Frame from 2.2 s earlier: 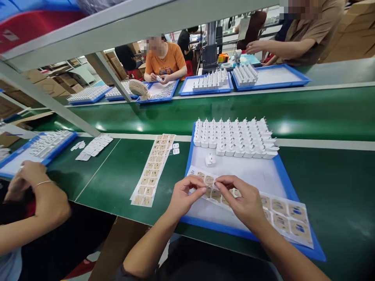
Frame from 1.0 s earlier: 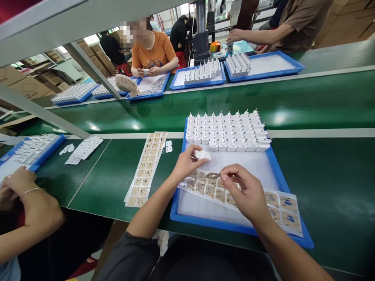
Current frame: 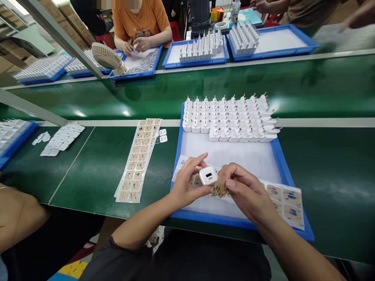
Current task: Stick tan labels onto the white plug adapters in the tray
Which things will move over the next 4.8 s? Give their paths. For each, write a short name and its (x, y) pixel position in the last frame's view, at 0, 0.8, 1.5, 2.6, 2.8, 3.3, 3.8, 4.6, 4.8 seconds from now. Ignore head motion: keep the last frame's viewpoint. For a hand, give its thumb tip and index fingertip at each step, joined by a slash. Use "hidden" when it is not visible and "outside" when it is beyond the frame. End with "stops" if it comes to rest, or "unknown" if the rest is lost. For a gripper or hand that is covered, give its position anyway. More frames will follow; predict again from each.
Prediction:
white plug adapter: (207, 176) (207, 172) (209, 175) (210, 177) (211, 177) (213, 177) (214, 179) (213, 183) (215, 183)
tan label: (219, 188) (217, 176) (214, 177) (213, 176) (213, 177) (212, 177) (216, 177) (212, 185) (214, 185)
left hand: (215, 189)/(208, 157) (209, 181)/(209, 163) (210, 186)/(213, 166) (213, 187)/(215, 169) (213, 187)/(215, 170) (213, 186)/(214, 171) (217, 187)/(212, 174) (214, 187)/(214, 187) (215, 189)/(214, 188)
right hand: (224, 178)/(225, 186) (224, 173)/(227, 174) (220, 172)/(222, 176) (218, 173)/(221, 175) (218, 173)/(221, 175) (217, 172)/(221, 172) (209, 180)/(214, 167) (214, 177)/(213, 176) (215, 176)/(214, 176)

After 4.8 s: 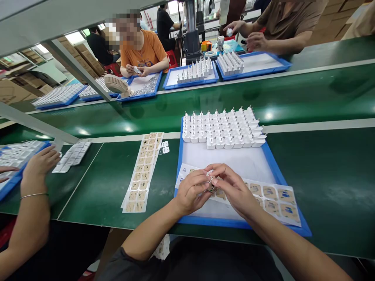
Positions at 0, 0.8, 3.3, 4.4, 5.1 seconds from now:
white plug adapter: (211, 183) (214, 184) (95, 145) (83, 175) (83, 175)
tan label: hidden hidden hidden (189, 183) (200, 174)
sheet of tan labels: (237, 195) (237, 195) (237, 195) (229, 195) (224, 192)
left hand: (213, 190)/(211, 188) (215, 194)/(208, 183) (92, 137)/(91, 133) (190, 194)/(180, 181) (180, 184)/(167, 169)
right hand: (211, 178)/(211, 178) (215, 173)/(209, 175) outside (195, 190)/(192, 187) (209, 173)/(207, 176)

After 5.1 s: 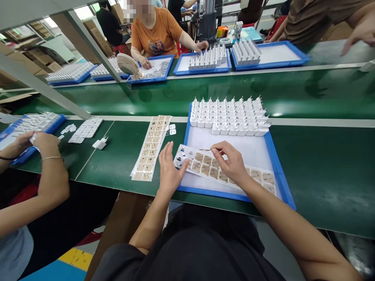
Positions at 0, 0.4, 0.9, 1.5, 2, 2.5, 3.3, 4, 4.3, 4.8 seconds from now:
white plug adapter: (216, 130) (216, 130) (216, 130) (218, 129) (212, 133) (208, 143) (208, 146) (210, 146) stops
tan label: (206, 150) (201, 160) (208, 152) (240, 134) (232, 134) (220, 148) (218, 154) (216, 150) stops
left hand: (186, 159)/(175, 145) (196, 157)/(195, 160) (197, 151)/(200, 147) (214, 136)/(216, 130) (206, 137)/(212, 131) (212, 152)/(205, 141) (214, 156)/(212, 141) (216, 158)/(218, 139) (215, 158)/(218, 139) (215, 158)/(218, 143)
right hand: (214, 149)/(212, 152) (211, 160)/(205, 158) (217, 151)/(216, 155) (249, 135)/(248, 138) (237, 137)/(240, 139) (223, 146)/(227, 147) (222, 149)/(226, 151) (220, 147)/(223, 147) stops

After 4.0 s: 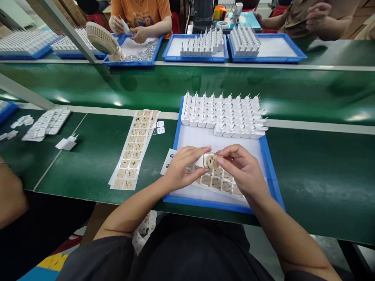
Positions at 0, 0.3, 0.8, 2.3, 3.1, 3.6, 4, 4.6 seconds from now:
white plug adapter: (206, 161) (206, 161) (207, 162) (192, 185) (207, 203) (99, 166) (66, 157) (39, 170)
left hand: (210, 169)/(214, 148) (210, 170)/(215, 148) (209, 169)/(214, 152) (207, 167)/(207, 157) (206, 168)/(209, 160) (163, 136)/(155, 123) (92, 143)/(81, 141) (166, 159)/(160, 160)
right hand: (217, 158)/(219, 157) (216, 158)/(219, 157) (214, 159)/(218, 157) (209, 163)/(208, 154) (212, 158)/(211, 158) (152, 233)/(150, 233) (144, 239)/(134, 235) (199, 183)/(191, 180)

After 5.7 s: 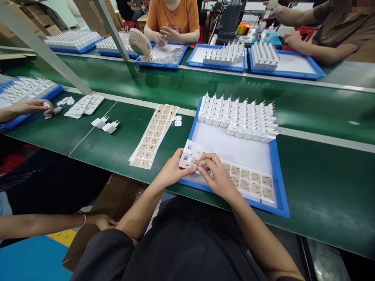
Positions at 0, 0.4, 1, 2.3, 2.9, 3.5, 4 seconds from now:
white plug adapter: (202, 117) (202, 117) (202, 117) (204, 115) (202, 131) (205, 165) (206, 170)
tan label: (195, 162) (198, 162) (211, 163) (232, 164) (229, 170) (212, 181) (214, 185)
left hand: (198, 169)/(190, 156) (199, 169)/(192, 156) (196, 152)/(196, 158) (202, 123)/(204, 111) (199, 132)/(199, 125) (204, 174)/(208, 156) (208, 182)/(208, 162)
right hand: (200, 167)/(198, 169) (203, 163)/(201, 167) (218, 165)/(216, 166) (238, 165)/(235, 167) (234, 165)/(230, 168) (218, 173)/(215, 177) (218, 179)/(217, 182)

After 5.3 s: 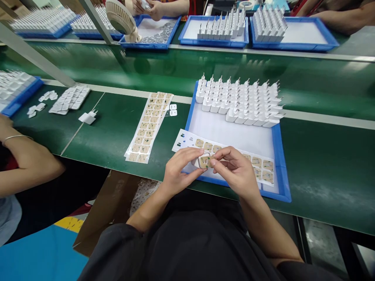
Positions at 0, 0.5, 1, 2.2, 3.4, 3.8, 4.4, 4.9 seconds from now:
white plug adapter: (202, 162) (202, 158) (200, 158) (204, 160) (88, 119) (95, 120) (92, 122) (92, 122)
sheet of tan labels: (223, 157) (223, 157) (223, 157) (223, 157) (223, 157) (223, 157) (223, 157) (297, 158)
blue tray of adapters: (236, 134) (236, 134) (236, 134) (236, 134) (236, 134) (236, 134) (241, 139) (262, 137)
left hand: (206, 168)/(206, 152) (205, 166)/(206, 152) (203, 168)/(199, 152) (205, 168)/(200, 156) (101, 121)/(91, 117) (114, 126)/(102, 120) (190, 108)/(197, 107) (221, 154)/(221, 150)
right hand: (210, 160)/(213, 161) (207, 157)/(212, 159) (204, 160)/(202, 151) (208, 156)/(204, 152) (164, 200)/(158, 199) (204, 206)/(188, 202) (205, 183)/(197, 178) (290, 190)/(287, 176)

